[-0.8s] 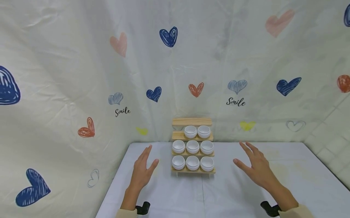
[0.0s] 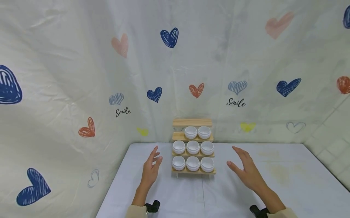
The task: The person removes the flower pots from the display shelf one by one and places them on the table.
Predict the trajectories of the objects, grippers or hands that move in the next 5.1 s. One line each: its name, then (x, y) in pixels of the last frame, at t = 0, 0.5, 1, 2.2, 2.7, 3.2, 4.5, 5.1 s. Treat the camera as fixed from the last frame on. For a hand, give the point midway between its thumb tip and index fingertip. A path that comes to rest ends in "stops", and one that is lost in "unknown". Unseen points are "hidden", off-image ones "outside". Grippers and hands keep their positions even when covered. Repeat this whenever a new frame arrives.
left hand: (164, 152) (170, 157) (174, 162) (178, 164) stops
right hand: (235, 155) (232, 150) (229, 144) (216, 132) (213, 131) stops

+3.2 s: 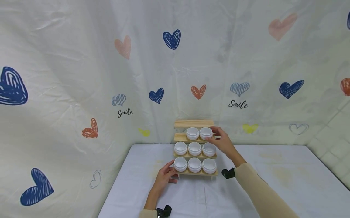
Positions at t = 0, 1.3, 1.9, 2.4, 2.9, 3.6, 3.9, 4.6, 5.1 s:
small white flower pot: (206, 133) (207, 134) (209, 135) (211, 136) (215, 136) (222, 141) (224, 142) (229, 146) (230, 149)
right hand: (212, 133) (212, 134) (214, 134) (216, 134) (220, 136) (227, 140) (229, 141) (234, 145) (235, 148)

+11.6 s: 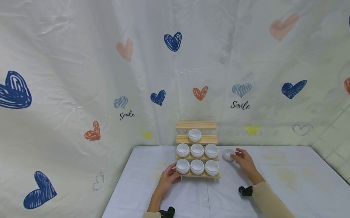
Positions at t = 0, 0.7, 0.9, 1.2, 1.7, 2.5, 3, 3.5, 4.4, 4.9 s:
right hand: (239, 152) (240, 143) (235, 139) (228, 135) (214, 133) (206, 134) (203, 134) (201, 134) stops

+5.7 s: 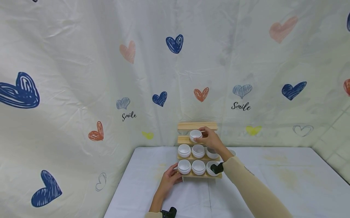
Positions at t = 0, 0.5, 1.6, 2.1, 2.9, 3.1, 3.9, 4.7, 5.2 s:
small white flower pot: (196, 136) (196, 136) (198, 135) (200, 135) (204, 134) (205, 134) (207, 134) (211, 135) (215, 136)
right hand: (201, 135) (201, 135) (203, 135) (205, 134) (208, 134) (210, 133) (212, 133) (216, 133) (220, 135)

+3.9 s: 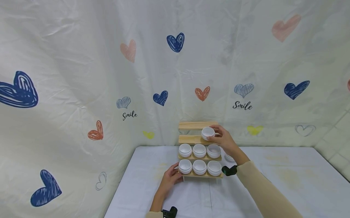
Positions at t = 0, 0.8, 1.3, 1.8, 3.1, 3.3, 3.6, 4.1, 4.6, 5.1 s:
small white flower pot: (208, 133) (212, 134) (216, 136) (218, 137) (230, 143) (232, 145) (235, 148) (237, 151) (240, 155) (243, 156)
right hand: (213, 133) (218, 133) (221, 134) (224, 135) (236, 141) (238, 143) (240, 145) (242, 149) (245, 154) (248, 156)

